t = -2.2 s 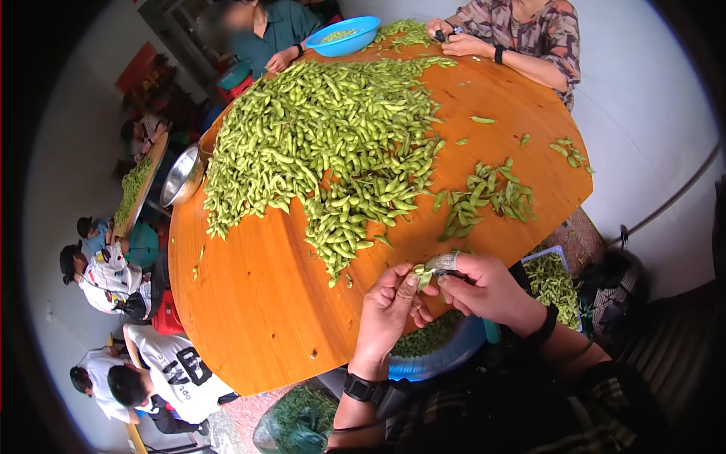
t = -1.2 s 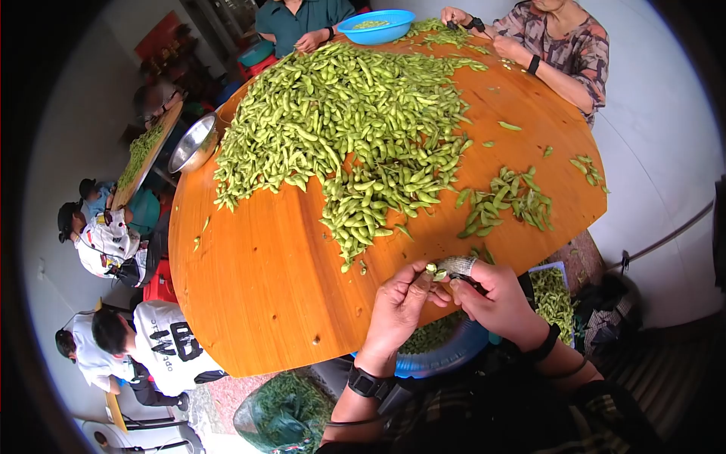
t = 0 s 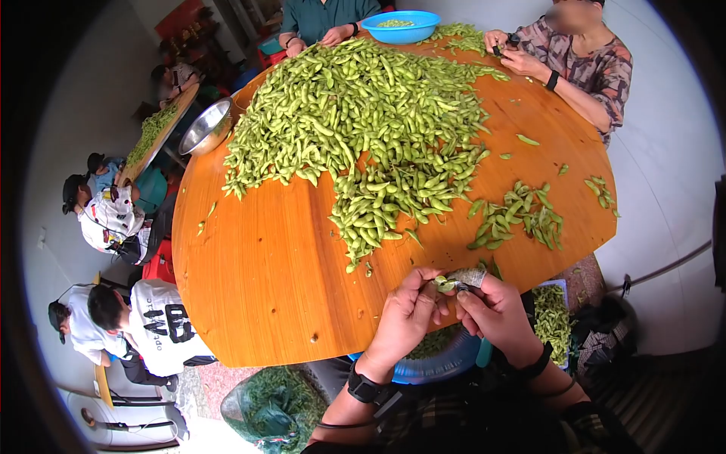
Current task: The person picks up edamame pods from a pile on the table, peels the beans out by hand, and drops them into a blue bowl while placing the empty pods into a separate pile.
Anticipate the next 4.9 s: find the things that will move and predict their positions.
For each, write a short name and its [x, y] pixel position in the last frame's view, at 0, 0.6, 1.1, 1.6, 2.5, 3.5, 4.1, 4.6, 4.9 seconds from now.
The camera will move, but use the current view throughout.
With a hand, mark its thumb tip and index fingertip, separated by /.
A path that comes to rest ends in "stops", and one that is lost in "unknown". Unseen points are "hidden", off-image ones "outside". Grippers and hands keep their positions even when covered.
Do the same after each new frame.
green edamame pod: [445, 284] [443, 288] [448, 286] [442, 287] [457, 288] [542, 215] hidden hidden hidden
left hand: [436, 286]/[443, 273] [423, 293]/[443, 277] [430, 293]/[449, 274] [427, 291]/[447, 276] [446, 290]/[457, 277] [445, 357]/[456, 345] [362, 234]/[358, 234] [430, 291]/[430, 268] [431, 299]/[434, 280]
right hand: [461, 297]/[452, 292] [462, 299]/[451, 290] [469, 294]/[456, 288] [467, 297]/[456, 289] [456, 302]/[468, 306] [545, 224]/[550, 230] [498, 276]/[490, 262] [450, 291]/[450, 304] [450, 300]/[448, 312]

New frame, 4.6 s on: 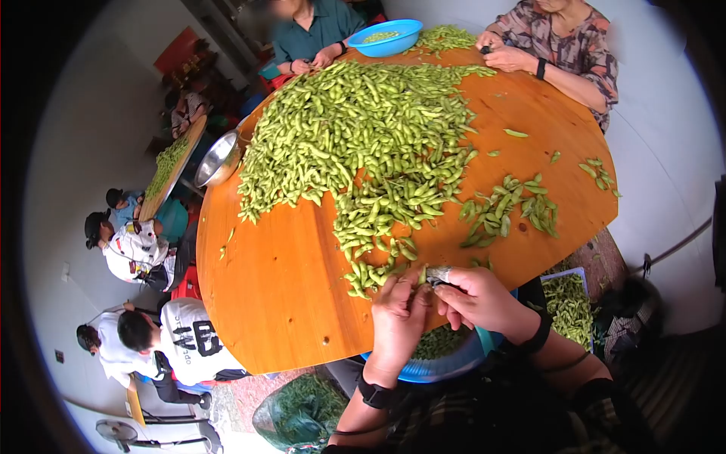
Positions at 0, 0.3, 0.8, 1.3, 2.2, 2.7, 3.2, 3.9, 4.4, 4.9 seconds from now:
green edamame pod: [422, 276] [429, 286] [422, 295] [423, 291] [424, 298] [504, 224] hidden hidden hidden hidden
green edamame pod: hidden hidden hidden hidden hidden hidden [437, 264] [437, 281] stops
left hand: [424, 291]/[421, 270] [426, 299]/[426, 281] [427, 304]/[423, 298] [416, 298]/[423, 287] [419, 306]/[428, 289] [404, 275]/[411, 262] [435, 273]/[431, 263] [437, 291]/[442, 278] [430, 281]/[438, 270] [423, 286]/[433, 270]
right hand: [439, 290]/[441, 302] [439, 298]/[440, 309] [438, 304]/[429, 302] [440, 296]/[430, 296] [442, 306]/[434, 301] [510, 236]/[508, 232] [456, 280]/[457, 290] [450, 289]/[450, 297] [448, 292]/[441, 294] [450, 288]/[441, 291]

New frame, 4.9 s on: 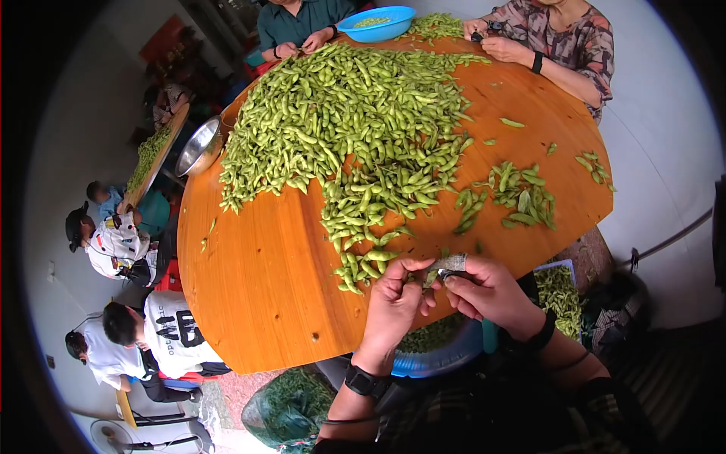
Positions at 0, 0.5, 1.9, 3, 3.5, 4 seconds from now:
green edamame pod: [431, 277] [481, 219] hidden hidden hidden hidden
green edamame pod: hidden [404, 273] [428, 278] [424, 280] [423, 285] [503, 215]
left hand: [420, 279]/[431, 262] [427, 310]/[445, 301] [429, 296]/[427, 276] [409, 289]/[419, 279] [421, 295]/[419, 284] [410, 316]/[414, 301]
right hand: [449, 282]/[440, 285] [495, 229]/[487, 221] [443, 292]/[445, 300] [442, 290]/[436, 278] [440, 300]/[433, 287] [513, 221]/[507, 225]

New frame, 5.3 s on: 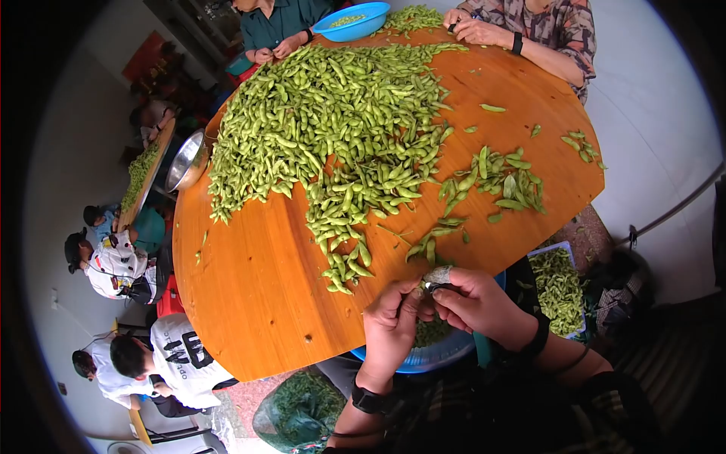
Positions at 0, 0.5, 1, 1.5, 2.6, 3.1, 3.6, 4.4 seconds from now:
green edamame pod: [424, 286] [422, 288] [418, 292] [415, 283] [429, 295] [492, 212] hidden hidden
left hand: [418, 295]/[424, 285] [418, 293]/[418, 278] [415, 294]/[416, 284] [384, 287]/[400, 278] [419, 301]/[416, 294] [432, 333]/[435, 325] [418, 253]/[418, 242] [421, 282]/[421, 248]
right hand: [438, 296]/[434, 301] [433, 303]/[426, 297] [429, 305]/[420, 299] [427, 292]/[427, 286] [427, 304]/[437, 295] [497, 210]/[497, 223] [509, 220]/[497, 212] [446, 282]/[443, 288]

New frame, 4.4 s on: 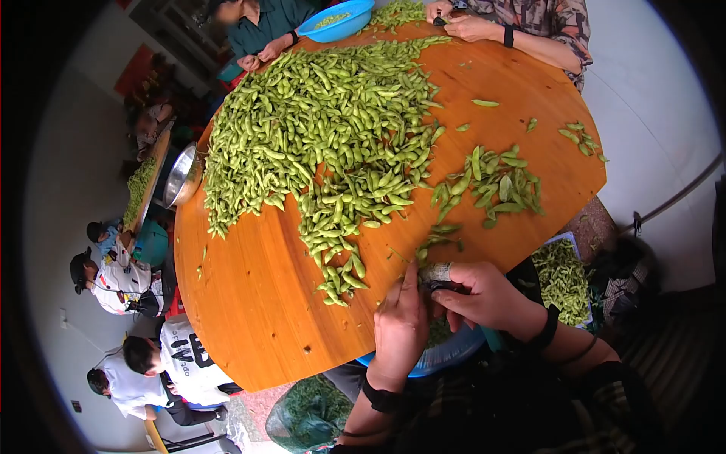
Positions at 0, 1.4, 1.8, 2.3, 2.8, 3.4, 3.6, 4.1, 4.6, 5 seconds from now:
green edamame pod: [422, 277] [418, 295] [417, 301] [473, 226] hidden hidden hidden hidden hidden hidden
green edamame pod: hidden hidden hidden hidden [418, 245] [418, 245] [418, 245] [426, 261] [435, 279] [435, 292]
left hand: [415, 293]/[413, 260] [419, 307]/[416, 287] [415, 311]/[420, 290] [397, 326]/[412, 307] [422, 349]/[438, 323] [432, 351]/[446, 334] [401, 289]/[400, 275] [412, 257]/[420, 236] [433, 297]/[428, 259] [433, 305]/[429, 271]
right hand: [438, 296]/[436, 300] [438, 311]/[428, 305] [443, 320]/[427, 300] [490, 238]/[480, 227] [457, 276]/[458, 268] [447, 278]/[452, 270] [474, 238]/[479, 230] [476, 258]/[476, 264] [455, 294]/[455, 304] [451, 304]/[448, 308]

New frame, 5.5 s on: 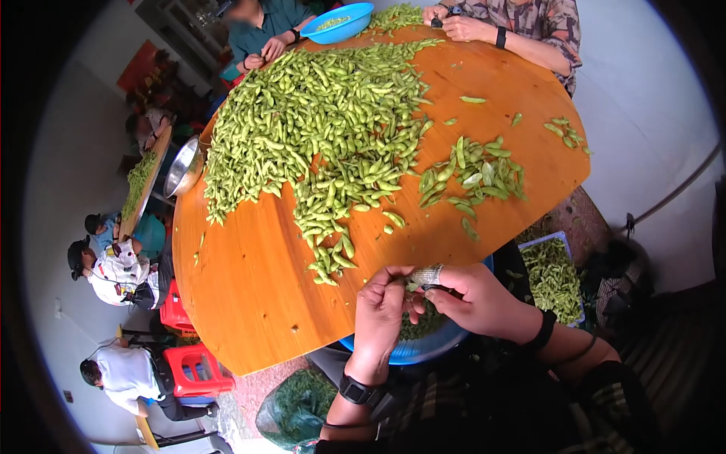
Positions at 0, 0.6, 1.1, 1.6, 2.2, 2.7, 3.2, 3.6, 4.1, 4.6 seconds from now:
green edamame pod: [410, 283] [417, 292] [455, 189] hidden hidden hidden hidden hidden hidden hidden
left hand: [401, 278]/[415, 268] [418, 306]/[417, 301] [423, 327]/[429, 307] [434, 310]/[436, 302] [435, 278]/[432, 260] [431, 301]/[430, 297] [425, 293]/[422, 290] [451, 302]/[449, 298] [433, 295]/[431, 292] [431, 295]/[430, 290]
right hand: [431, 291]/[413, 275] [435, 295]/[428, 287] [466, 207]/[457, 205] [481, 195]/[481, 203] [480, 196]/[486, 207] stops

